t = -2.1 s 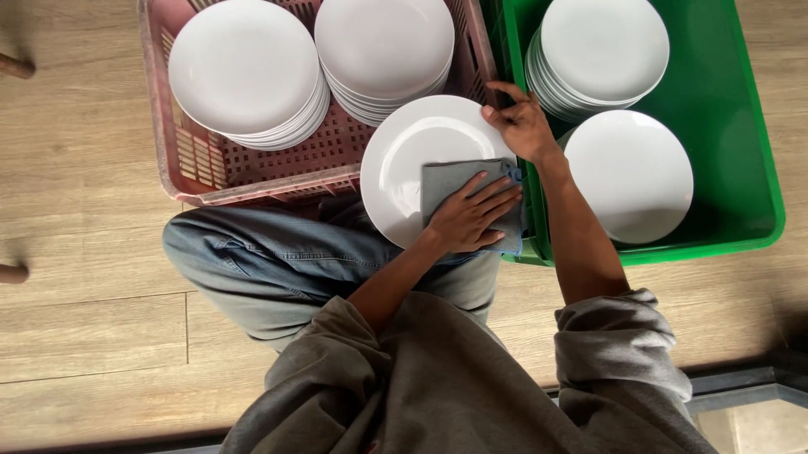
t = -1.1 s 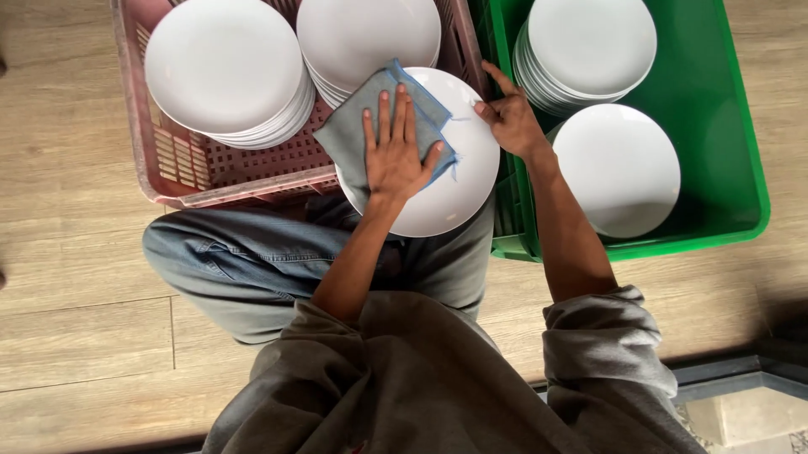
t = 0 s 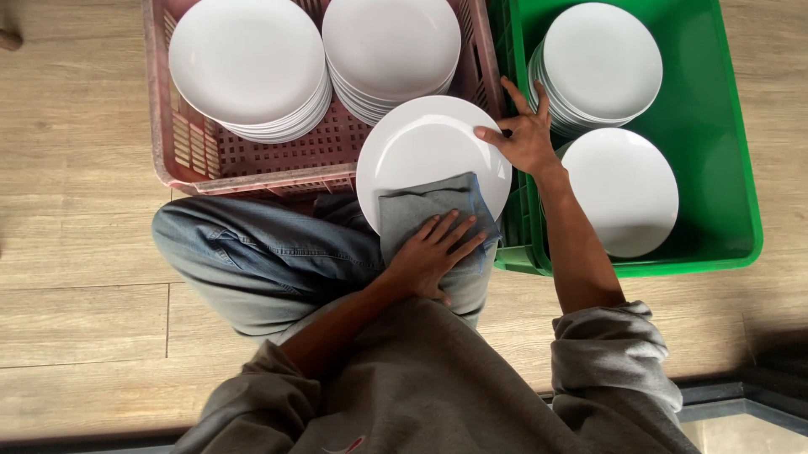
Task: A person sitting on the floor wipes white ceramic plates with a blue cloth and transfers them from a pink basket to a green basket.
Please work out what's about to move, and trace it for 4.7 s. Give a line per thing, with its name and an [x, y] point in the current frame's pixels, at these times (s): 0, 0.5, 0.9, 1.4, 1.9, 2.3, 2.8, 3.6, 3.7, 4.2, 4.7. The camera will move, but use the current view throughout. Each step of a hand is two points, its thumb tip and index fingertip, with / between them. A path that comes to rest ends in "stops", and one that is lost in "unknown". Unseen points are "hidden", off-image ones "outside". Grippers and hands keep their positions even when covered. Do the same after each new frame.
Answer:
white ceramic plate: [433, 173] [434, 166] [436, 170] [436, 173] [435, 176] [434, 176] [410, 206] [389, 258] [381, 251] [416, 200] [419, 189]
blue-grey cloth: [437, 221] [436, 228] [435, 232] [437, 235] [456, 235] [640, 183] [518, 150] [518, 166] stops
left hand: [444, 309]/[482, 236] [402, 252]/[385, 251] [404, 260]/[397, 262] [405, 269]/[406, 262] [398, 264]/[395, 253] [386, 236]/[365, 227] [371, 254]/[374, 250] [314, 268]/[356, 258] [328, 262]/[363, 262] [336, 191]/[360, 196] [345, 177]/[368, 192]
right hand: [477, 131]/[490, 143] [473, 126]/[491, 109] [465, 205]/[468, 200] [444, 210]/[448, 168] [486, 216]/[484, 203] [653, 159]/[666, 147] [499, 166]/[504, 159] [472, 245]/[457, 248] [464, 269]/[451, 258] [467, 247]/[462, 232] [475, 195]/[481, 179]

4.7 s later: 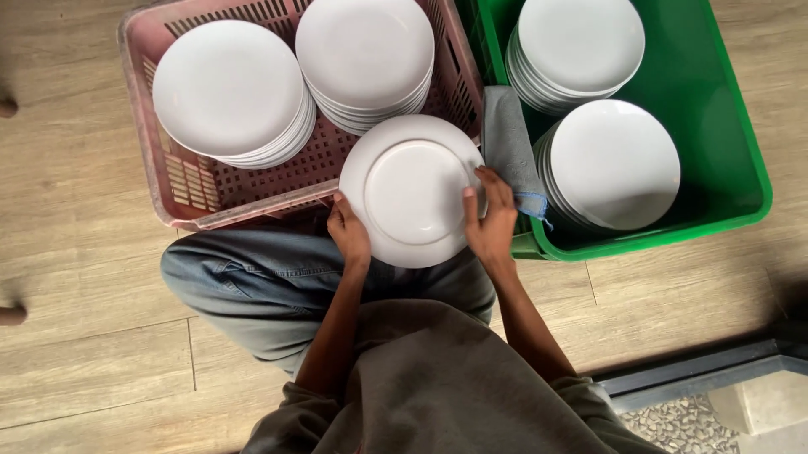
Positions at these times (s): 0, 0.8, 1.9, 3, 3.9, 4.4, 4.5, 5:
white ceramic plate: [413, 192] [408, 190] [415, 191] [416, 186] [414, 177] stops
blue-grey cloth: [510, 151] [515, 154] [460, 313] [407, 188] [423, 178] [426, 208] [427, 190] [386, 198]
left hand: [338, 190]/[364, 202] [509, 109]/[496, 118] [460, 246]/[471, 242] [460, 211]/[439, 159] [465, 198]/[469, 148] [458, 232]/[472, 191] [465, 210]/[471, 167] [419, 212]/[405, 173]
right hand: [469, 189]/[472, 172] [452, 198]/[464, 168] [456, 191]/[470, 166] [482, 150]/[482, 149] [480, 149]/[478, 131] stops

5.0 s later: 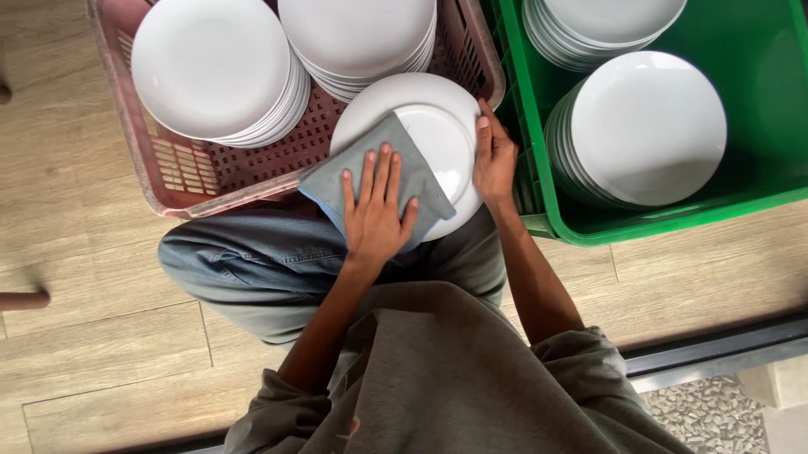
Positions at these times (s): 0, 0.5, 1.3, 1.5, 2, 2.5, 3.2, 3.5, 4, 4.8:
blue-grey cloth: [376, 183] [425, 211] [387, 214] [401, 201] [429, 173] [373, 201] [421, 196] [373, 206] [372, 157] [372, 167]
left hand: [414, 197]/[397, 154] [466, 229]/[464, 185] [429, 231]/[412, 193] [448, 211]/[433, 170] [473, 185]/[474, 143] [417, 218]/[402, 176] [458, 220]/[465, 180] [417, 224]/[404, 183] [421, 163]/[406, 122] [422, 178]/[403, 137]

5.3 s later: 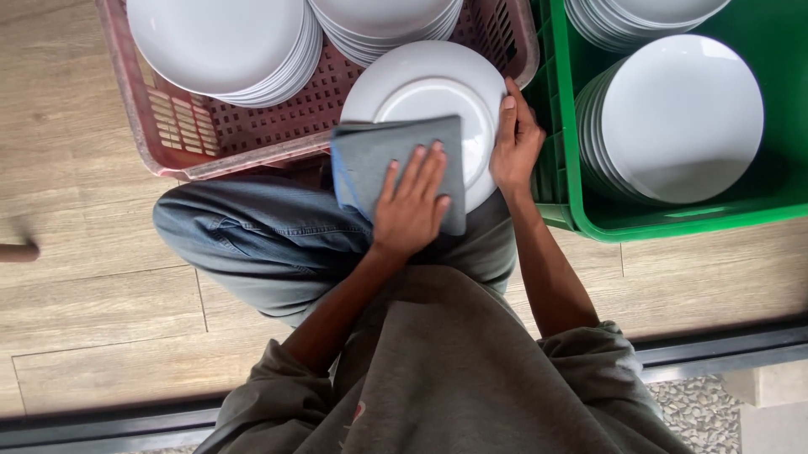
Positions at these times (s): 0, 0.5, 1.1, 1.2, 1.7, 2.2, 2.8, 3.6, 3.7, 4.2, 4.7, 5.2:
white ceramic plate: [424, 132] [424, 134] [428, 135] [421, 135] [430, 141] [418, 173] [416, 193] [458, 192] [474, 196] [441, 192] [411, 200] [453, 193]
blue-grey cloth: [399, 174] [432, 164] [427, 170] [423, 173] [418, 125] [480, 153] [428, 161] [469, 183] [435, 198] [505, 172] [481, 201] [426, 203]
left hand: [451, 197]/[442, 152] [486, 177]/[479, 130] [335, 115]/[350, 106] [325, 86]/[335, 86] [320, 66]/[329, 76] [343, 150]/[361, 169] [322, 173]/[362, 181] [373, 187]/[391, 176] [375, 195]/[387, 193] [350, 193]/[364, 219] [309, 208]/[329, 230] [367, 203]/[383, 193]
right hand: [511, 102]/[508, 80] [511, 103]/[507, 81] [520, 105]/[509, 84] [506, 110]/[508, 86] [363, 133]/[366, 75] [515, 118]/[504, 148] [379, 139]/[399, 115] [401, 152]/[439, 155] [336, 179]/[383, 181] [545, 118]/[539, 170] [527, 169]/[506, 201] [346, 182]/[383, 188]

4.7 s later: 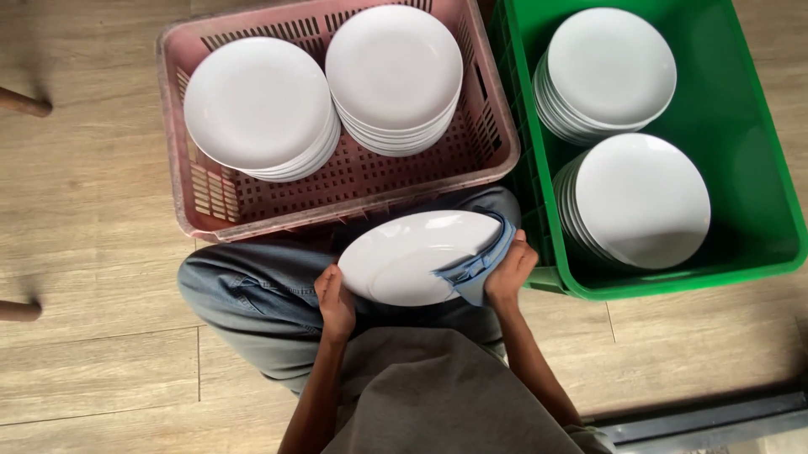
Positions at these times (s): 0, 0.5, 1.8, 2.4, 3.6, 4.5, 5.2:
white ceramic plate: [423, 259] [462, 251] [465, 252] [428, 245] [423, 240] [454, 235] [426, 232]
blue-grey cloth: [482, 262] [441, 257] [436, 265] [485, 246] [477, 249] [475, 210] [482, 222]
left hand: [331, 264]/[347, 285] [387, 258]/[401, 250] [386, 270]/[389, 269] [348, 255]/[358, 259] [351, 238]/[355, 234] [397, 222]/[397, 214] [352, 230]/[352, 219]
right hand: [522, 233]/[506, 260] [380, 235]/[409, 242] [369, 261]/[400, 257] [524, 223]/[503, 242] [515, 236]/[493, 249] [457, 173]/[477, 185] [531, 197]/[513, 232]

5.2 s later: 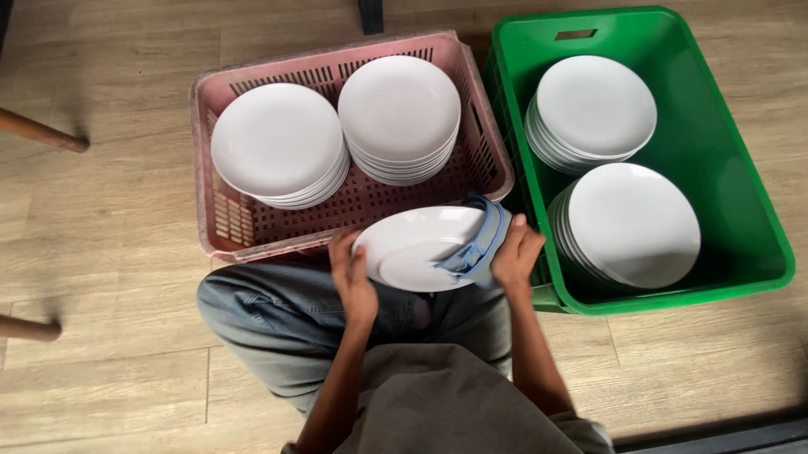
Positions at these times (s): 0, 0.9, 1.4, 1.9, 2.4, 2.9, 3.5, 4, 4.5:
white ceramic plate: [427, 248] [420, 258] [468, 235] [443, 251] [433, 252] [454, 249] [424, 259] [443, 246] [416, 248]
blue-grey cloth: [480, 242] [470, 250] [449, 233] [477, 233] [478, 242] [445, 251] [474, 257] [471, 226] [463, 239]
left hand: [359, 247]/[359, 237] [368, 247]/[369, 258] [405, 244]/[407, 257] [385, 233]/[385, 260] [347, 239]/[362, 244] [384, 273]/[383, 286] [349, 259]/[365, 278] [409, 237]/[403, 231] [360, 246]/[365, 253]
right hand: [523, 216]/[509, 249] [505, 220]/[497, 251] [400, 197]/[427, 217] [513, 201]/[511, 230] [494, 199]/[499, 240] [402, 230]/[427, 231] [510, 234]/[497, 261] [458, 181]/[478, 224] [498, 210]/[487, 238]

